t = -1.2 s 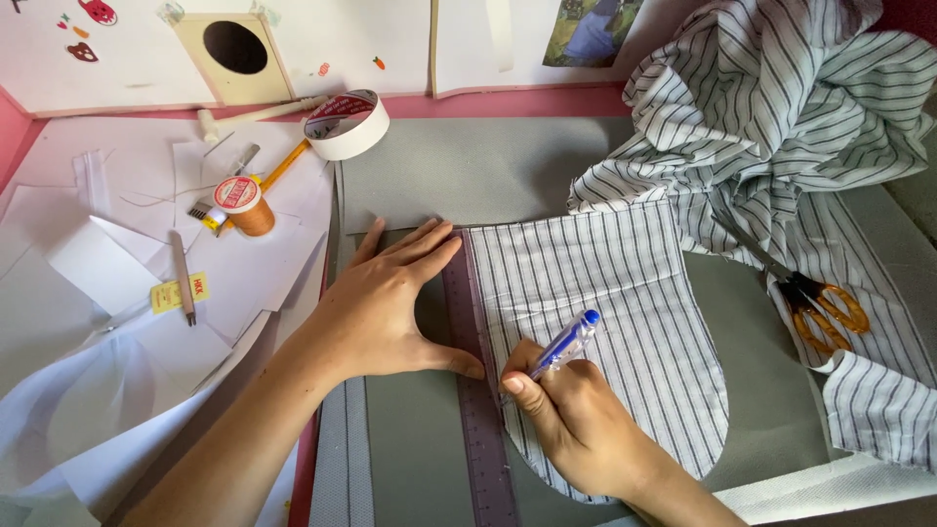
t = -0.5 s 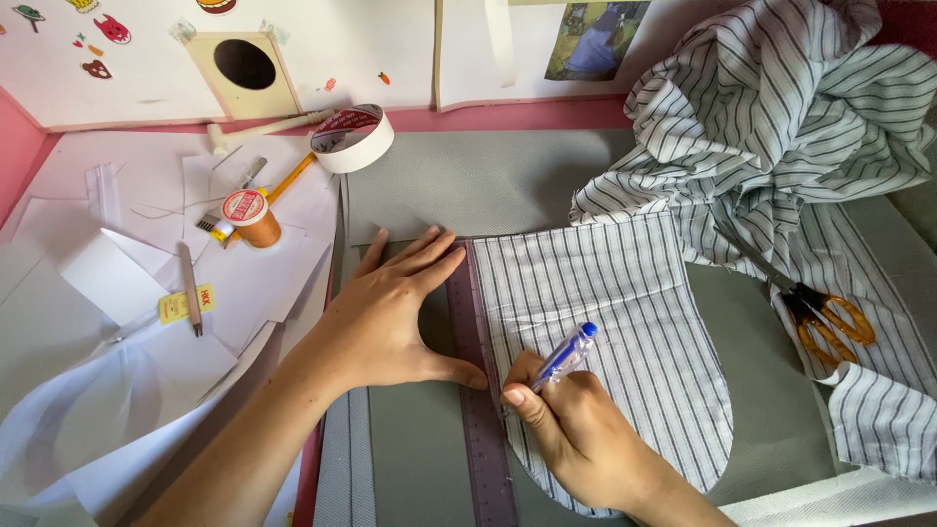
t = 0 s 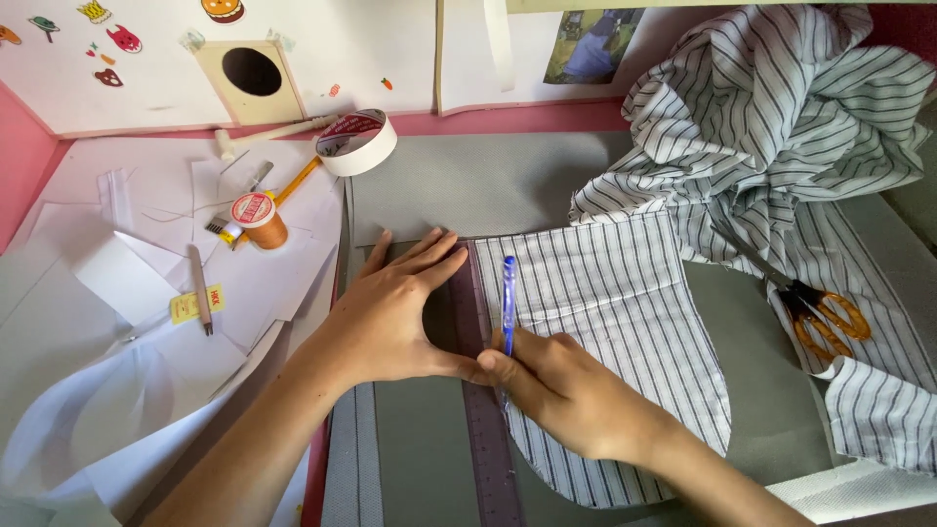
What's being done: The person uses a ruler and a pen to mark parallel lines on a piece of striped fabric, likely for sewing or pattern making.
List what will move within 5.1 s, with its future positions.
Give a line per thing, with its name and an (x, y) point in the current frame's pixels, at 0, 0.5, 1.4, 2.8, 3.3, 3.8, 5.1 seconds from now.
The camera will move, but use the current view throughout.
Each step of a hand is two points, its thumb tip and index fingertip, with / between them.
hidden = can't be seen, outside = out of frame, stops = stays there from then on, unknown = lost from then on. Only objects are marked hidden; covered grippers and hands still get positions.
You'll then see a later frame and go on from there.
blue ballpoint pen: (507, 329) (511, 329) (499, 328) (565, 233) (540, 259) (541, 263) (520, 283)
right hand: (485, 361)/(517, 390) (488, 359)/(527, 392) (475, 364)/(508, 392) (515, 227)/(503, 238) (501, 238)/(498, 248) (498, 245)/(497, 259) (491, 264)/(492, 272)

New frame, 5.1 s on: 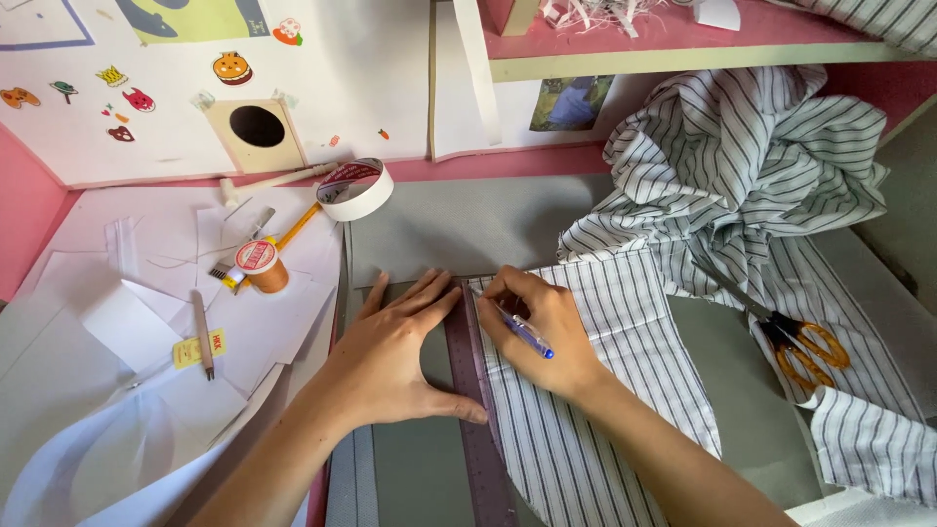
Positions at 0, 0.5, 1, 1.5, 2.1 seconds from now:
blue ballpoint pen: (514, 322) (554, 406) (575, 295) (548, 270) (542, 267)
translucent purple ruler: (474, 425) (477, 426) (467, 422) (460, 404) (458, 395)
left hand: (485, 423)/(458, 289) (485, 426)/(455, 288) (474, 416)/(457, 285) (471, 369)/(464, 302) (471, 358)/(464, 303)
right hand: (485, 304)/(486, 312) (508, 385)/(508, 395) (510, 279)/(522, 302) (490, 257)/(510, 278) (489, 254)/(507, 280)

